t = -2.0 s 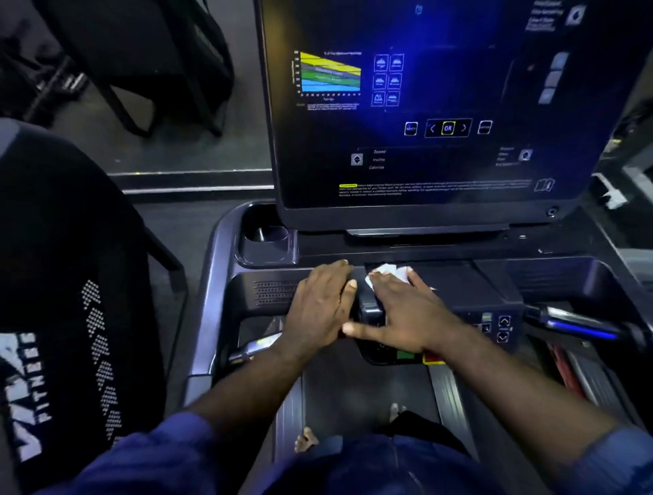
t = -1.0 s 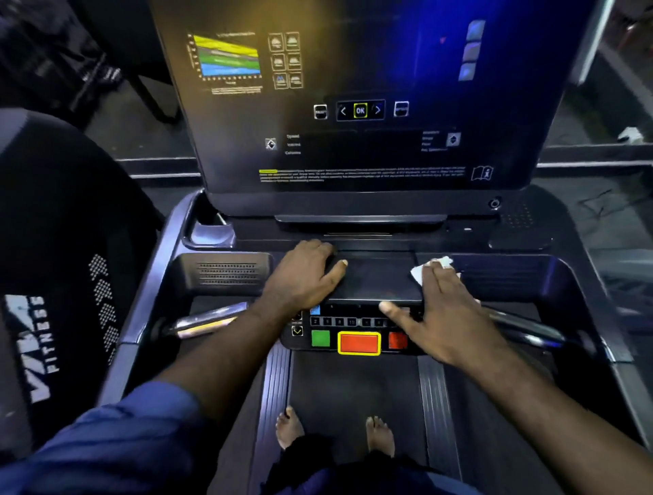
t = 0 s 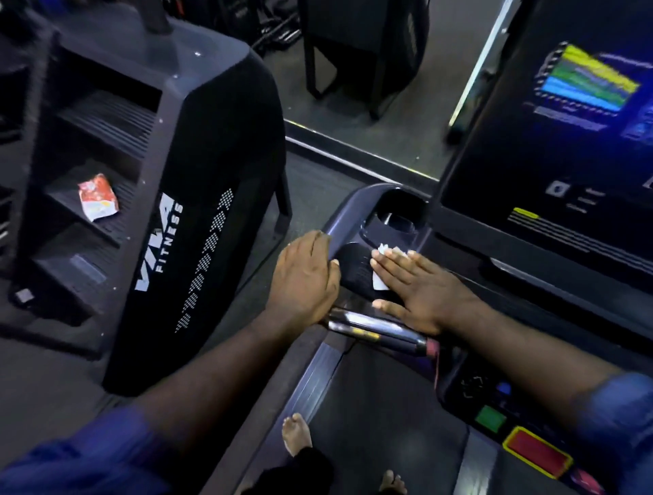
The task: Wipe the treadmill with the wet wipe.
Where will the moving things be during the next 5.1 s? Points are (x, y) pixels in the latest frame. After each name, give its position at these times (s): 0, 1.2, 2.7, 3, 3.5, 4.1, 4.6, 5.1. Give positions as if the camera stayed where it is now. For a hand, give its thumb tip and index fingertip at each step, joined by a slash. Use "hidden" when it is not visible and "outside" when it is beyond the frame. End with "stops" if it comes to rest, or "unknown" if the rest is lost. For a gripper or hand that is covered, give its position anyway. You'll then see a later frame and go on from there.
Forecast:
white wet wipe: (385, 267) (310, 243) (327, 213) (334, 206) (365, 180) (369, 183) (351, 207) (375, 231)
left hand: (330, 261)/(324, 245) (297, 286)/(257, 255) (258, 223)/(285, 245) (292, 205)/(310, 229) (300, 239)/(312, 244) (296, 236)/(305, 245) (311, 235)/(308, 248) (343, 253)/(337, 219)
right hand: (374, 296)/(374, 253) (307, 259)/(298, 249) (298, 228)/(319, 220) (312, 213)/(334, 195) (330, 187)/(367, 177) (329, 193)/(373, 185) (318, 243)/(349, 211) (337, 269)/(379, 225)

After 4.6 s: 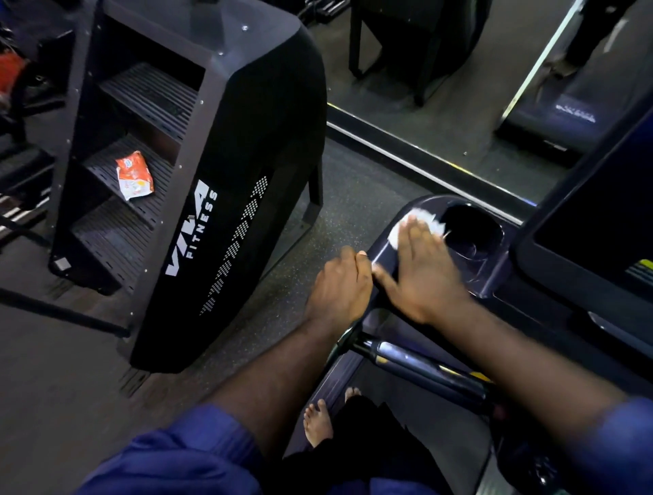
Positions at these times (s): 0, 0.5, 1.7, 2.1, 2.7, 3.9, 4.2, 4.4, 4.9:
white wet wipe: (415, 227) (443, 259) (440, 240) hidden hidden (459, 260) (430, 268) (401, 294) (396, 301)
left hand: (366, 255)/(359, 267) (402, 280)/(398, 239) (398, 277)/(391, 227) (399, 277)/(391, 227) (398, 275)/(388, 226) (393, 264)/(386, 232) (376, 256)/(374, 247) (375, 260)/(367, 261) (360, 302)/(349, 271)
right hand: (375, 267)/(409, 228) (394, 300)/(445, 249) (423, 166)/(425, 213) (405, 240)/(449, 245) (402, 189)/(421, 227) (440, 293)/(436, 269) (442, 304)/(420, 291) (412, 312)/(408, 310) (404, 319)/(392, 309)

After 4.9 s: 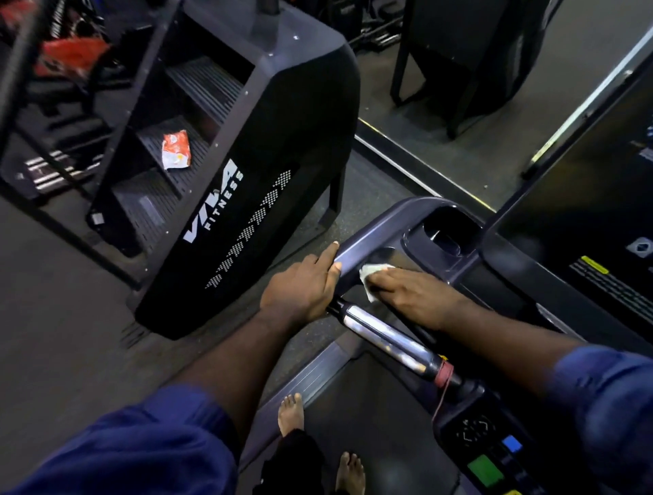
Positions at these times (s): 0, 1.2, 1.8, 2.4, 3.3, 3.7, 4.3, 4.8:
white wet wipe: (373, 277) hidden (443, 316) (410, 313) (363, 308) (385, 328) (404, 345) (366, 308)
left hand: (339, 264)/(336, 241) (371, 308)/(342, 240) (374, 310)/(343, 242) (372, 313)/(339, 245) (346, 270)/(340, 249) (345, 270)/(338, 248) (346, 270)/(339, 245) (336, 262)/(340, 243)
right hand: (377, 292)/(369, 285) (432, 348)/(435, 346) (456, 338)/(445, 335) (470, 357)/(463, 351) (325, 336)/(339, 300) (375, 357)/(367, 336) (404, 347)/(406, 340) (352, 332)/(346, 320)

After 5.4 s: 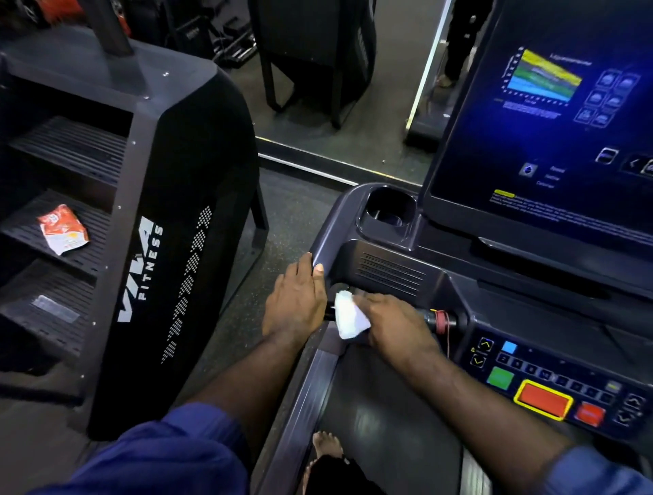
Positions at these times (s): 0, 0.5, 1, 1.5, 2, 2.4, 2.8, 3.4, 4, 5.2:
white wet wipe: (350, 314) (336, 306) (369, 312) (405, 318) (352, 303) (418, 312) (406, 316) (276, 331) (250, 370) (247, 387)
left hand: (317, 268)/(308, 257) (322, 266)/(308, 258) (327, 267)/(310, 260) (329, 268)/(309, 264) (331, 269)/(311, 259) (343, 294)/(316, 262) (334, 355)/(293, 306) (278, 413)/(239, 417) (272, 411)/(239, 402) outside
right hand: (359, 331)/(354, 312) (328, 325)/(350, 304) (340, 317)/(347, 314) (426, 332)/(417, 300) (354, 340)/(337, 297) (426, 358)/(412, 339) (425, 333)/(391, 321) (281, 354)/(264, 335) (273, 393)/(249, 369) (238, 472)/(242, 379)

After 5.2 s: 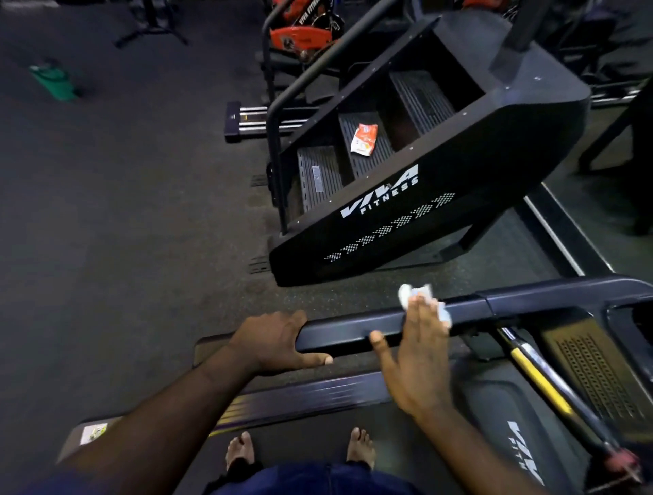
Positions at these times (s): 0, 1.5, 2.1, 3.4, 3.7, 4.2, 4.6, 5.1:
white wet wipe: (423, 303) (230, 317) (211, 313) (390, 296) (403, 297) (423, 332) (411, 341) (420, 340)
left hand: (331, 360)/(300, 332) (187, 290)/(237, 324) (215, 280)/(238, 337) (356, 275)/(348, 328) (385, 288)/(381, 314) (404, 316)/(386, 328) (407, 317)/(376, 325) (407, 318)/(372, 324)
right hand: (378, 334)/(420, 298) (180, 374)/(223, 316) (182, 340)/(216, 331) (369, 270)/(390, 302) (398, 273)/(415, 300) (391, 322)/(423, 337) (394, 337)/(410, 332) (407, 344)/(423, 334)

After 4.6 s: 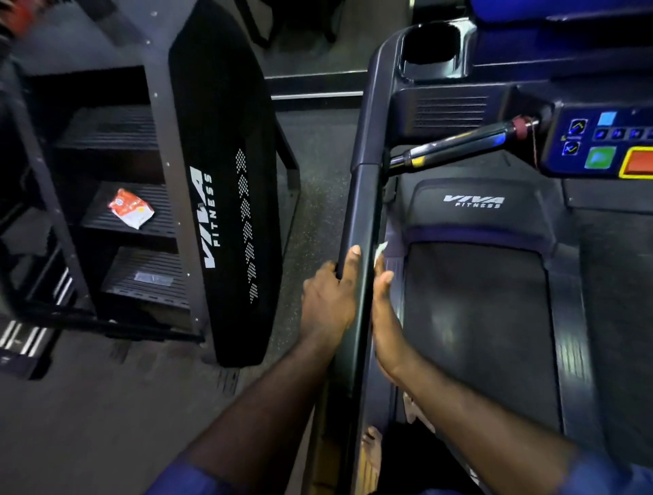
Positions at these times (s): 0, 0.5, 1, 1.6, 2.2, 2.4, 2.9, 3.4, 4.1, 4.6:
white wet wipe: (381, 251) (384, 241) (380, 253) (369, 415) outside outside (367, 412) (381, 281) (394, 238) (489, 229)
left hand: (358, 245)/(351, 280) (357, 245)/(349, 283) (358, 249)/(351, 285) (362, 335)/(342, 330) (387, 358)/(331, 324) (386, 358)/(332, 324) (378, 346)/(334, 325) (371, 224)/(349, 227) (380, 206)/(347, 192) (440, 207)/(421, 198)
right hand: (375, 267)/(368, 248) (390, 256)/(375, 236) (391, 274)/(375, 255) (391, 441)/(355, 382) (407, 482)/(314, 463) (410, 494)/(312, 490) (420, 367)/(346, 395) (423, 243)/(363, 278) (397, 241)/(387, 234) (495, 223)/(499, 219)

